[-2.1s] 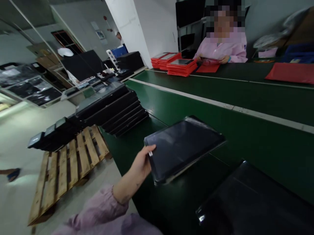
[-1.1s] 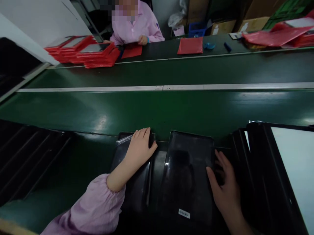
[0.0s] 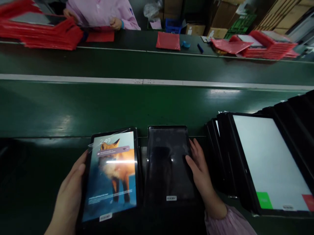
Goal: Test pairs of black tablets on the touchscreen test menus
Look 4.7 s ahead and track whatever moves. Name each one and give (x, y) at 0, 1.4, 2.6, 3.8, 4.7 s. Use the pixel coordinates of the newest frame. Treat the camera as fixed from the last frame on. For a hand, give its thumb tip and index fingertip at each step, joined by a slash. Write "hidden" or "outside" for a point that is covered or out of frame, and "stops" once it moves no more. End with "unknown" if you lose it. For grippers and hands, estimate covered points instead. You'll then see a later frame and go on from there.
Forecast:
black tablet in plastic film: (112, 176) (129, 157) stops
black tablet in plastic film: (170, 166) (175, 155) stops
left hand: (90, 161)/(91, 148) (107, 180)/(107, 158) (112, 190)/(102, 155) (115, 178)/(106, 155) (109, 183)/(106, 159)
right hand: (186, 154)/(192, 137) (191, 193)/(191, 202) (181, 201)/(184, 217) (183, 195)/(182, 209) (172, 205)/(173, 213)

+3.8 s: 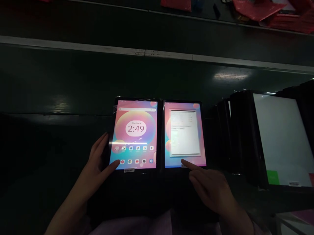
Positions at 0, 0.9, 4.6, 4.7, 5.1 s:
left hand: (120, 154)/(109, 133) (116, 159)/(109, 137) unknown
right hand: (192, 172)/(189, 183) (183, 180)/(180, 186) (150, 137)/(147, 132) (140, 135)/(141, 131) (146, 131)/(143, 128)

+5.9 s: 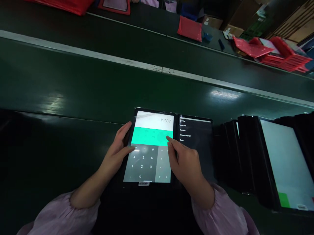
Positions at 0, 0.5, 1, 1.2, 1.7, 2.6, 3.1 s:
left hand: (134, 142)/(132, 122) (131, 140)/(131, 124) (133, 132)/(134, 118) (136, 126)/(136, 111) (137, 120)/(136, 109) (134, 126)/(135, 110) (143, 128)/(134, 108)
right hand: (167, 143)/(161, 139) (160, 146)/(155, 142) (201, 139)/(192, 136) (208, 140)/(197, 136) (215, 147)/(201, 144) (206, 159)/(196, 165) (208, 149)/(198, 149)

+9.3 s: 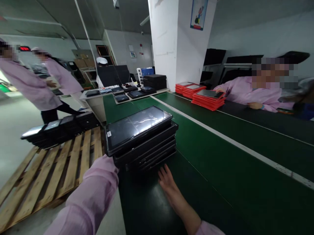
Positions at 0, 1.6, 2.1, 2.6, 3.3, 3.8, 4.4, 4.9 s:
black tablet in plastic film: hidden (160, 159) outside outside outside hidden hidden hidden
black foam separator pad: hidden hidden outside outside outside (232, 230) outside outside
right hand: (162, 180)/(161, 161) outside/(195, 232) outside outside outside unknown

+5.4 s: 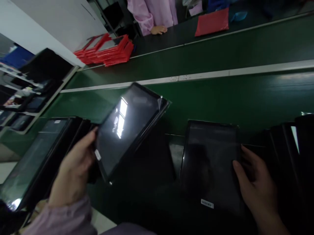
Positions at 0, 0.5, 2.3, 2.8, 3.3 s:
black tablet in plastic film: (129, 129) (141, 147) (160, 157) (163, 151) (163, 151)
left hand: (103, 135)/(104, 133) (125, 169)/(123, 162) (125, 150)/(133, 139) (142, 150)/(141, 132) (155, 145)/(149, 129)
right hand: (231, 157)/(237, 146) (230, 159)/(240, 143) (228, 165)/(248, 143) (238, 156)/(251, 136) (201, 171)/(196, 168)

